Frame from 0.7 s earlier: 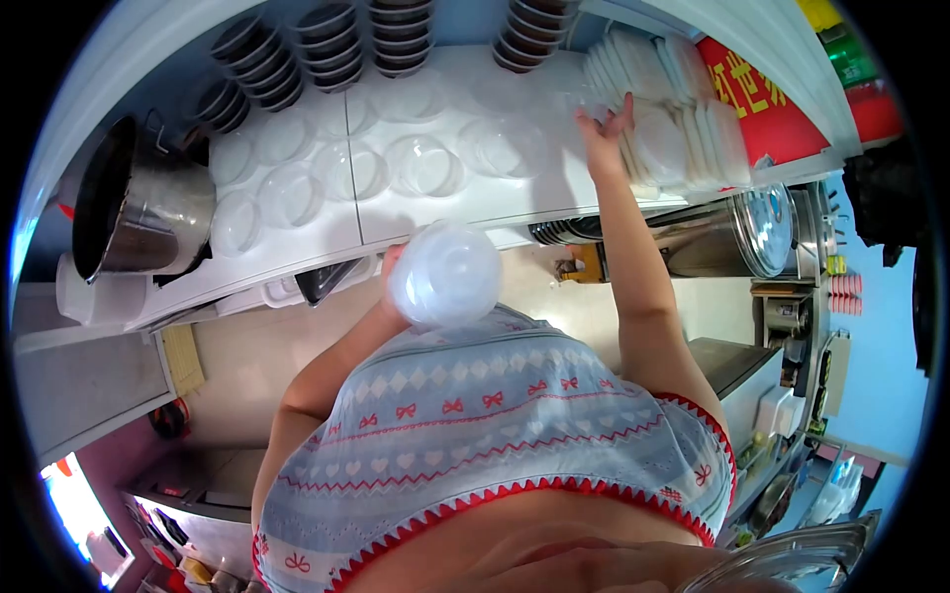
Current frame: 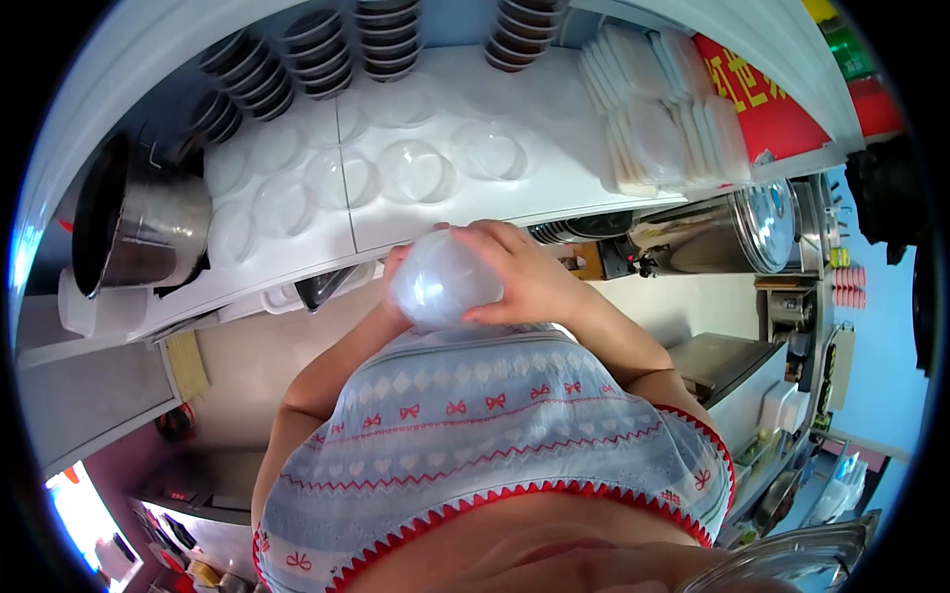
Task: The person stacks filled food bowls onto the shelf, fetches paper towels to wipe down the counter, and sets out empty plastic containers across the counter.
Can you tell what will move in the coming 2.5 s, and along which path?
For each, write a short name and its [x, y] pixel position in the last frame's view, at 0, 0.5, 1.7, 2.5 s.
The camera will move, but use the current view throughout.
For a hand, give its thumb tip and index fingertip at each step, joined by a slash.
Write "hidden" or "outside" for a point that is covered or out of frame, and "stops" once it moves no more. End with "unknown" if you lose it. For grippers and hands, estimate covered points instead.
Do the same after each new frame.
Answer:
stack of translucent plastic containers: [444, 279] [452, 279] [518, 299] [555, 521]
left hand: [409, 243]/[454, 229] [422, 244]/[464, 225] [486, 254]/[530, 248] [576, 422]/[582, 422]
right hand: [476, 315]/[462, 235] [529, 309]/[539, 204] [559, 311]/[549, 272] [553, 529]/[546, 534]

